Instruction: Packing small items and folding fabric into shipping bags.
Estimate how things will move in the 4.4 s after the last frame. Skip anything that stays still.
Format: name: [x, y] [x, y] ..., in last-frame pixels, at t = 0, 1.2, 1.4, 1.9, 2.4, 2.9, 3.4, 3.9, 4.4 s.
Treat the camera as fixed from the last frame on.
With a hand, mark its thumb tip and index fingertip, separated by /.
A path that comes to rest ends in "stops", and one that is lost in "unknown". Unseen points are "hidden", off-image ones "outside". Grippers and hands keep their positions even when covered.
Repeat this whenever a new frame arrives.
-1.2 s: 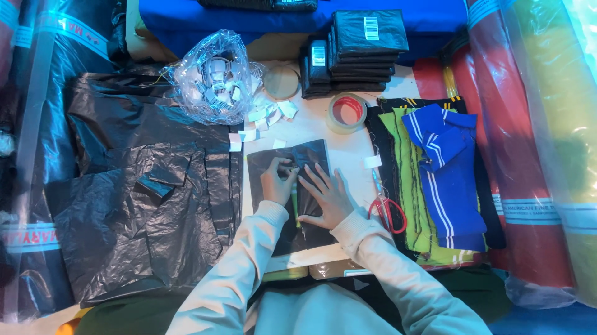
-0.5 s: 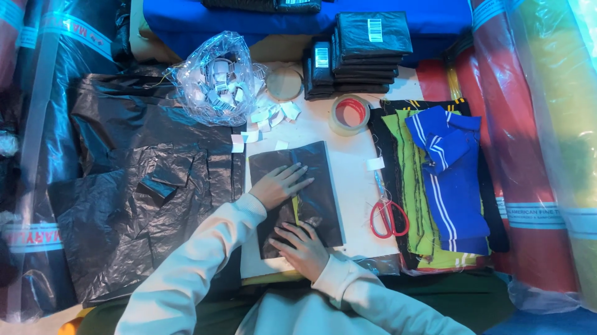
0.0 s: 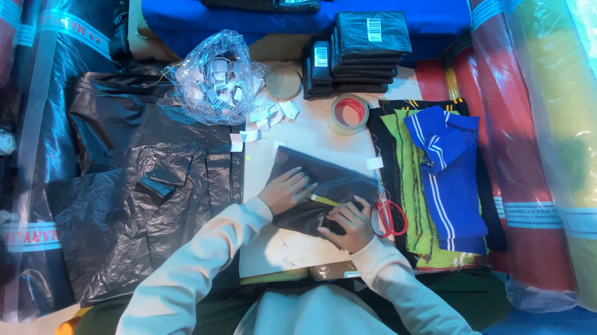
black plastic shipping bag with green fabric inside: [320, 194] [323, 195] [323, 195] [320, 191] [316, 179] [319, 190] [315, 181] stops
left hand: [310, 197]/[314, 185] [328, 205]/[342, 184] [329, 201]/[346, 184] [327, 191]/[344, 179] [320, 188]/[321, 185] [318, 193]/[323, 187] [319, 201]/[314, 194] [300, 213]/[299, 191] [281, 185]/[270, 196]
right hand: [317, 231]/[327, 221] [318, 239]/[320, 237] [322, 239]/[325, 236] [330, 232]/[333, 230] [330, 186]/[331, 184] [329, 215]/[328, 194] [341, 190]/[340, 184] [341, 170]/[341, 175] [340, 161]/[342, 173]

